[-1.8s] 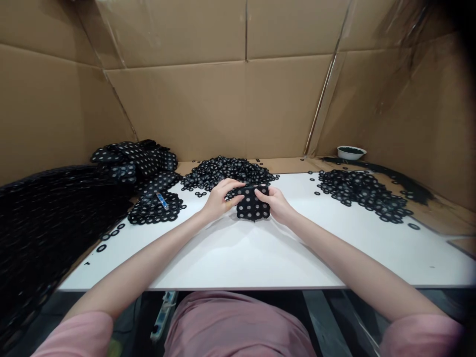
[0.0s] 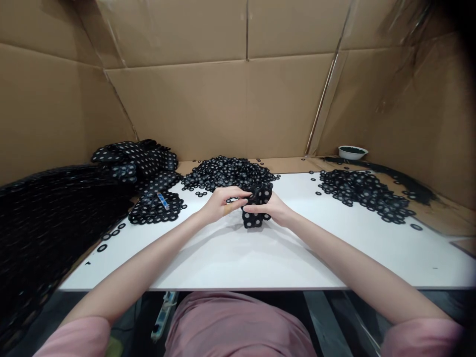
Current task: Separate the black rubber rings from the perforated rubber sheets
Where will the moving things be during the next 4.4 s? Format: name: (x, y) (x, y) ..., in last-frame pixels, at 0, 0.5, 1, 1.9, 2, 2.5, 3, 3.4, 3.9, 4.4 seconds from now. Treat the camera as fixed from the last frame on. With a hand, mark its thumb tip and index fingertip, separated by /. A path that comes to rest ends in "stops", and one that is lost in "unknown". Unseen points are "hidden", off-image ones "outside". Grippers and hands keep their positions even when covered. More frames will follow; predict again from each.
black perforated rubber sheet: (256, 205) (255, 207) (248, 204) (250, 213) (250, 214) (249, 217) (247, 215) (245, 209) (253, 201) (256, 200)
left hand: (246, 201)/(253, 196) (249, 201)/(253, 196) (234, 180)/(234, 184) (255, 200)/(262, 194) (254, 199)/(263, 193) (259, 201)/(261, 200) (256, 196)/(258, 198) (238, 170)/(239, 173) (235, 176)/(238, 169) (245, 200)/(250, 192)
right hand: (248, 209)/(243, 196) (247, 212)/(242, 198) (245, 213)/(243, 200) (246, 210)/(246, 203) (246, 210)/(246, 202) (245, 214)/(243, 209) (243, 219)/(243, 209) (242, 213)/(250, 210) (249, 202)/(248, 195) (248, 207)/(247, 196)

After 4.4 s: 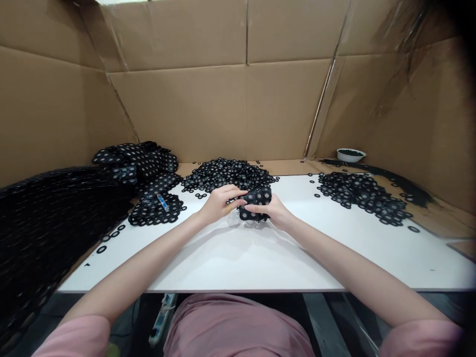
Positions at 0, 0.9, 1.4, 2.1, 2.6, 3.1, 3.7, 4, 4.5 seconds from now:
black perforated rubber sheet: (255, 202) (255, 205) (254, 205) (253, 204) (252, 205) (255, 206) (254, 207) (253, 207) (248, 210)
left hand: (244, 202)/(249, 194) (248, 203)/(251, 194) (246, 197)/(249, 201) (237, 183)/(235, 187) (231, 173)/(232, 168) (261, 199)/(263, 193) (252, 192)/(263, 188) (250, 189)/(263, 187) (265, 177)/(266, 176)

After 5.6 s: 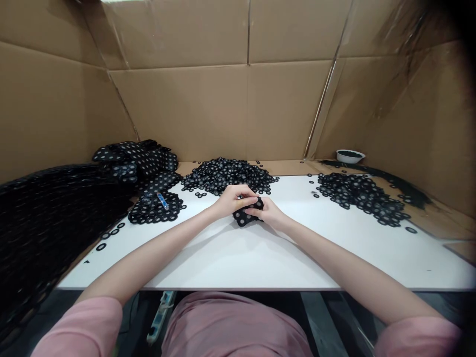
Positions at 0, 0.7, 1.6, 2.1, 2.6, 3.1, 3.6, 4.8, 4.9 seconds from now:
black perforated rubber sheet: (248, 211) (249, 204) (252, 204) stops
left hand: (257, 200)/(258, 200) (253, 178)/(252, 182) (234, 170)/(231, 165) (249, 204)/(252, 191) (248, 201)/(249, 194) (248, 201)/(246, 201) (247, 199)/(250, 192) (239, 188)/(244, 184) (246, 196)/(252, 193)
right hand: (244, 211)/(244, 208) (247, 204)/(243, 199) (247, 203)/(244, 197) (255, 190)/(252, 193) (249, 204)/(247, 198) (248, 203)/(249, 202) (250, 200)/(250, 198) (246, 205)/(245, 200) (247, 205)/(245, 199)

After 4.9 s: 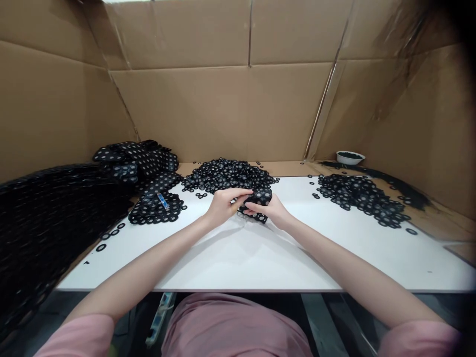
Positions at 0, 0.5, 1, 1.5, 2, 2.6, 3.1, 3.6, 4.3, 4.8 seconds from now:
left hand: (248, 197)/(254, 194) (250, 198)/(258, 192) (228, 174)/(229, 170) (246, 181)/(253, 177) (252, 202)/(263, 198) (256, 203)/(261, 204) (256, 196)/(251, 203) (251, 186)/(250, 189) (238, 174)/(238, 169) (248, 199)/(250, 188)
right hand: (249, 206)/(247, 201) (248, 210)/(246, 205) (245, 218)/(243, 210) (248, 210)/(241, 203) (246, 212)/(243, 207) (243, 214)/(245, 210) (245, 213)/(243, 210) (245, 209)/(244, 206) (253, 196)/(251, 196) (252, 202)/(246, 198)

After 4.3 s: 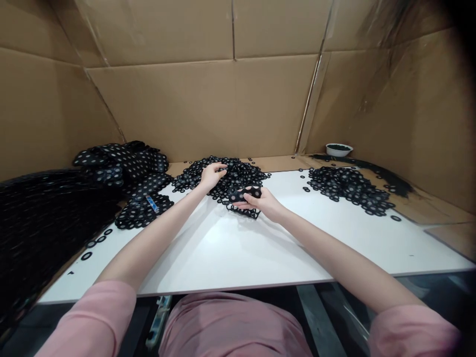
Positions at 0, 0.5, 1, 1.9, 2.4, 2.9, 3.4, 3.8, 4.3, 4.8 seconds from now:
left hand: (228, 172)/(228, 168) (236, 197)/(238, 186) (240, 201)/(242, 191) (237, 199)/(242, 199) (214, 171)/(219, 177) (235, 196)/(241, 190) (238, 201)/(240, 192) (239, 201)/(240, 194) (240, 198)/(242, 202) (240, 196)/(242, 200)
right hand: (241, 194)/(240, 194) (241, 200)/(235, 196) (240, 198)/(238, 201) (238, 200)/(238, 205) (238, 202)/(239, 207) (240, 199)/(236, 201) (238, 200)/(241, 207) (238, 200)/(241, 207) (238, 201)/(245, 207) (239, 200)/(246, 207)

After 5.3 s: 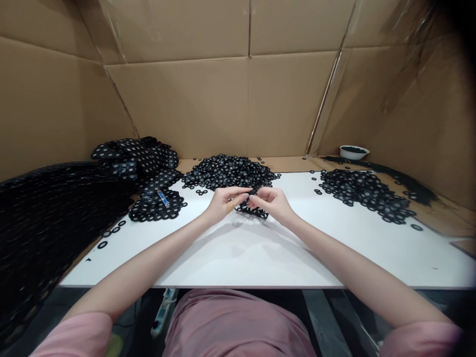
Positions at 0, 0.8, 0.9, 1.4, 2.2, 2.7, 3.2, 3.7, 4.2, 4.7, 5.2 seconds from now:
black perforated rubber sheet: (253, 204) (253, 205) (253, 205) (253, 205) (249, 200) (245, 199) (247, 198) (251, 199) (251, 199) (250, 204) (247, 202)
left hand: (248, 197)/(253, 191) (252, 197)/(254, 199) (252, 196)/(254, 201) (252, 195)/(254, 200) (244, 183)/(243, 188) (223, 170)/(223, 172) (238, 181)/(240, 176) (247, 197)/(253, 181) (248, 199)/(253, 189) (249, 192)/(249, 199) (251, 192)/(254, 191)

